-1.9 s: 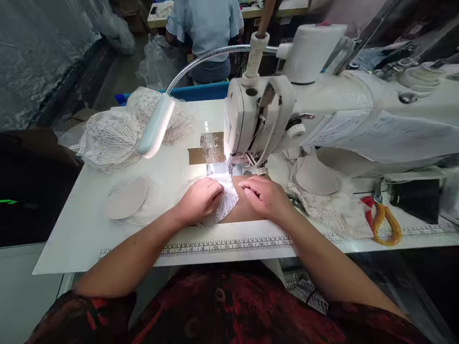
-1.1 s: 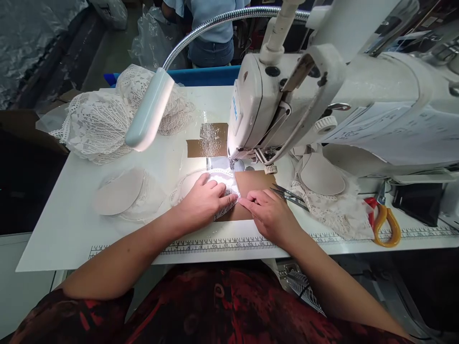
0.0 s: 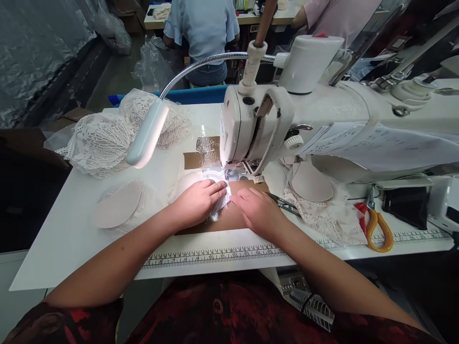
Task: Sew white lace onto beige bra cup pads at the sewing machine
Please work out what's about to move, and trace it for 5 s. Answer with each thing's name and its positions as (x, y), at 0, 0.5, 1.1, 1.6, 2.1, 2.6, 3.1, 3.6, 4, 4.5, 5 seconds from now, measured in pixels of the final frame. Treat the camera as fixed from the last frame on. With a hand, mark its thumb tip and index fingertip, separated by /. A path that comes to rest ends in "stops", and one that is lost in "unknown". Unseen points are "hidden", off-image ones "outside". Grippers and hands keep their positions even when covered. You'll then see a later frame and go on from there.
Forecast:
beige bra cup pad with white lace: (203, 190) (200, 176) (199, 173) (199, 173) (207, 204) (208, 202) (207, 192) (206, 184) (204, 178) stops
left hand: (216, 199)/(227, 191) (215, 185)/(226, 181) (211, 181)/(225, 176) (212, 182)/(223, 176) (223, 192)/(225, 186) (223, 194)/(228, 186) (219, 192)/(227, 186) (222, 193)/(228, 185) (219, 187)/(224, 179) (218, 198)/(224, 196) (220, 196)/(226, 189)
right hand: (243, 205)/(233, 204) (238, 193)/(228, 186) (240, 192)/(226, 186) (239, 191)/(225, 185) (238, 192)/(228, 188) (236, 194)/(227, 190) (235, 191)/(228, 187) (234, 192)/(228, 191) (233, 190)/(225, 184) (237, 194)/(224, 189) (237, 193)/(226, 184)

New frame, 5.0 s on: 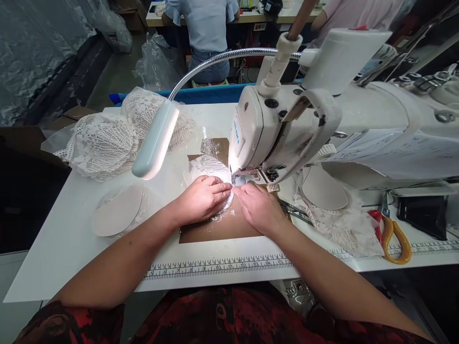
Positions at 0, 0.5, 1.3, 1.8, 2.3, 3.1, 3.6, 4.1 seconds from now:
beige bra cup pad with white lace: (208, 179) (210, 180) (209, 180) (207, 180) (208, 182) (205, 178) (206, 174) (205, 166)
left hand: (228, 202)/(234, 194) (225, 198)/(221, 201) (229, 205)/(230, 205) (226, 208)/(232, 202) (230, 209)/(233, 205) (232, 200)/(232, 193) (230, 199)/(230, 190) (224, 187)/(225, 178)
right hand: (245, 198)/(233, 189) (246, 197)/(235, 192) (245, 199)/(235, 195) (244, 203)/(232, 198) (245, 205)/(235, 201) (245, 197)/(234, 189) (246, 202)/(237, 199) (245, 197)/(233, 189)

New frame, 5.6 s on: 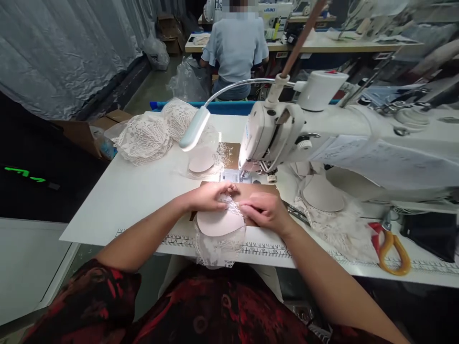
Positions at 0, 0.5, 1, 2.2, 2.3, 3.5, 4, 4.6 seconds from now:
beige bra cup pad with white lace: (220, 223) (223, 214) (229, 210) (227, 205) (227, 203) (221, 196) (222, 190) (222, 189)
left hand: (227, 205)/(238, 192) (233, 199)/(238, 194) (232, 189)/(217, 183) (235, 193)/(241, 181) (235, 191)/(240, 180) (234, 200)/(240, 188) (234, 193)/(244, 187) (234, 191)/(243, 185)
right hand: (244, 206)/(240, 208) (240, 207)/(243, 208) (250, 208)/(250, 212) (244, 193)/(243, 188) (244, 192)/(242, 187) (253, 195)/(241, 192) (254, 191)/(244, 183) (252, 191)/(241, 188)

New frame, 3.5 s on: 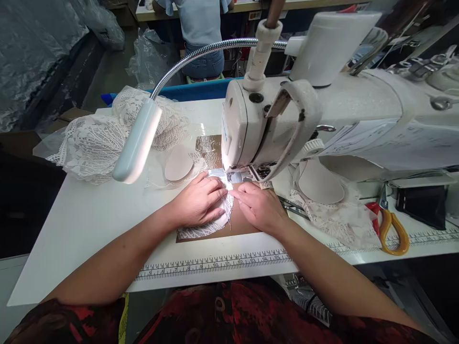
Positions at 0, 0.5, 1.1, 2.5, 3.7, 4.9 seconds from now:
beige bra cup pad with white lace: (207, 208) (207, 201) (207, 198) (205, 186) (205, 181) (205, 182)
left hand: (223, 209)/(228, 192) (222, 201)/(232, 191) (222, 199)/(231, 189) (218, 193)/(225, 179) (222, 199)/(228, 187) (218, 206)/(224, 205)
right hand: (244, 199)/(230, 196) (245, 193)/(232, 185) (242, 193)/(230, 190) (241, 192)/(228, 184) (242, 195)/(230, 188) (236, 215)/(226, 211)

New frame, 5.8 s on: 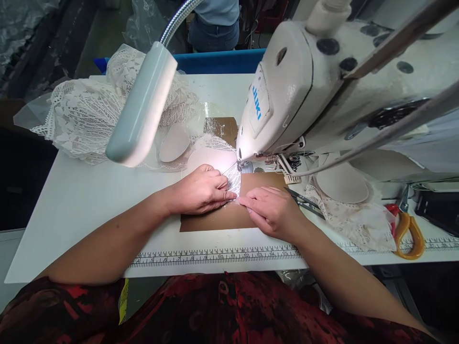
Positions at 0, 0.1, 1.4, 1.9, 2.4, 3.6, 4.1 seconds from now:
beige bra cup pad with white lace: (214, 167) (214, 167) (211, 165) (212, 162) (211, 158) (211, 179) (210, 178)
left hand: (228, 201)/(235, 199) (228, 202)/(235, 199) (231, 188)/(239, 178) (231, 187)/(238, 176) (231, 182)/(238, 175) (230, 199)/(227, 198) (239, 196)/(232, 197)
right hand: (252, 206)/(238, 203) (256, 204)/(239, 200) (250, 204)/(238, 201) (250, 195)/(239, 190) (252, 187)/(239, 178) (257, 189)/(245, 178) (244, 198)/(242, 199)

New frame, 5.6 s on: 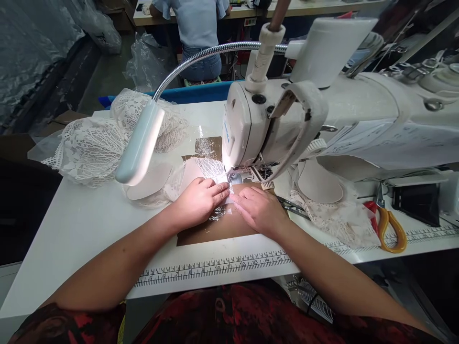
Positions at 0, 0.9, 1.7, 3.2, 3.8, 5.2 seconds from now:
beige bra cup pad with white lace: (200, 181) (196, 174) (202, 213) (206, 247) (206, 255) (219, 255)
dark metal thread snips: (293, 207) (293, 207) (284, 207) (225, 214) (225, 217) hidden
left hand: (220, 200)/(229, 192) (216, 187)/(224, 179) (217, 238)/(223, 244) (221, 221)/(216, 225) (226, 229)/(207, 232) (217, 227)/(217, 227)
right hand: (238, 203)/(231, 199) (234, 199)/(227, 189) (292, 207)/(281, 198) (222, 217)/(219, 214) (220, 217)/(219, 218) (233, 217)/(225, 209)

